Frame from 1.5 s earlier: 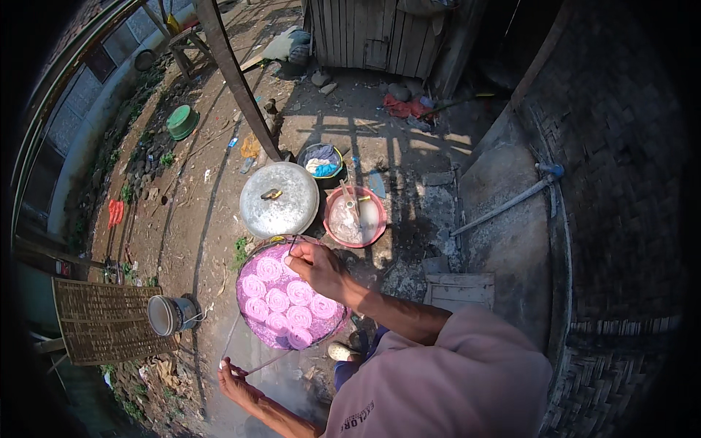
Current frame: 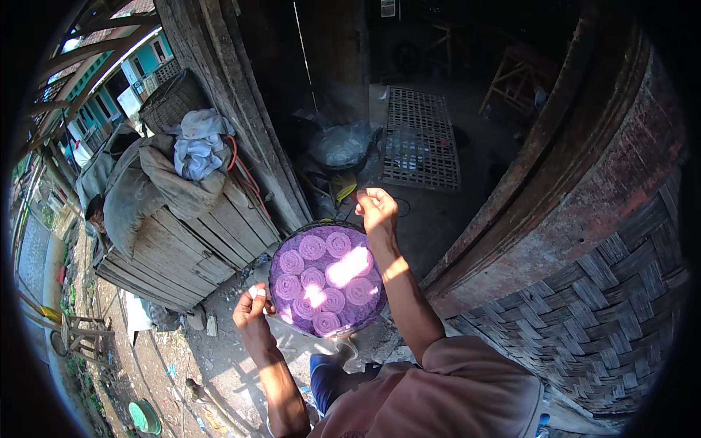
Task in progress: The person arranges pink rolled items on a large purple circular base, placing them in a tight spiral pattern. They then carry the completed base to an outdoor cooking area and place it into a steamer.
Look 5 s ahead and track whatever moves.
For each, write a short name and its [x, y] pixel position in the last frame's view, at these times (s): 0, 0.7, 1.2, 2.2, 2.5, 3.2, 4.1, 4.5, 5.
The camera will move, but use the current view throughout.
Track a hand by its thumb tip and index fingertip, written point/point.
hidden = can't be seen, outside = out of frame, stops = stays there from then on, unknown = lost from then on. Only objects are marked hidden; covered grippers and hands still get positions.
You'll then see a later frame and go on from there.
round purple tray of pink spiral rolls: [326, 280] [409, 163] [430, 151] [414, 144] stops
left hand: [260, 291]/[264, 288] [380, 115]/[381, 117] [405, 113]/[404, 116] [399, 122]/[393, 118] [425, 151]/[425, 151] [500, 187]/[499, 188] [538, 186]/[534, 186] [553, 194]/[553, 196] [560, 191]/[559, 193]
right hand: [360, 192]/[359, 196] [455, 123]/[452, 126] [462, 131]/[460, 135] [418, 143]/[421, 145] [461, 215]/[462, 218] [535, 232]/[534, 235] [574, 223]/[574, 227] [563, 195]/[563, 194] [555, 197]/[556, 196]

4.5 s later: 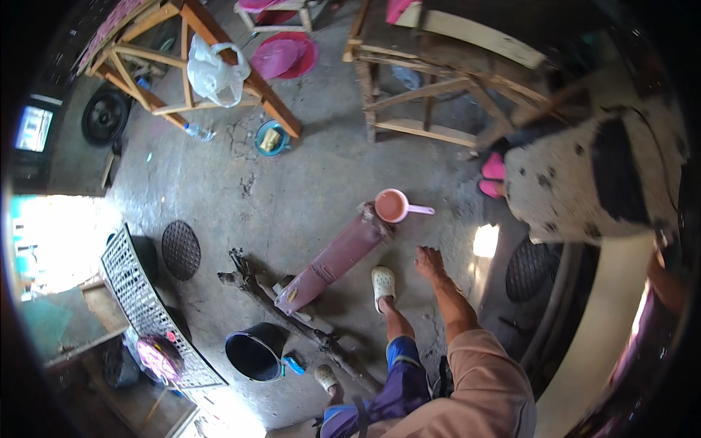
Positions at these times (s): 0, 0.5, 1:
pink plastic water dipper: [391, 206] [397, 204] [417, 257]
left hand: [313, 416]/[311, 424] [327, 413]/[323, 420] [328, 435]/[324, 437]
right hand: [416, 263]/[420, 250] [414, 224]/[418, 215] [433, 277]/[440, 267]

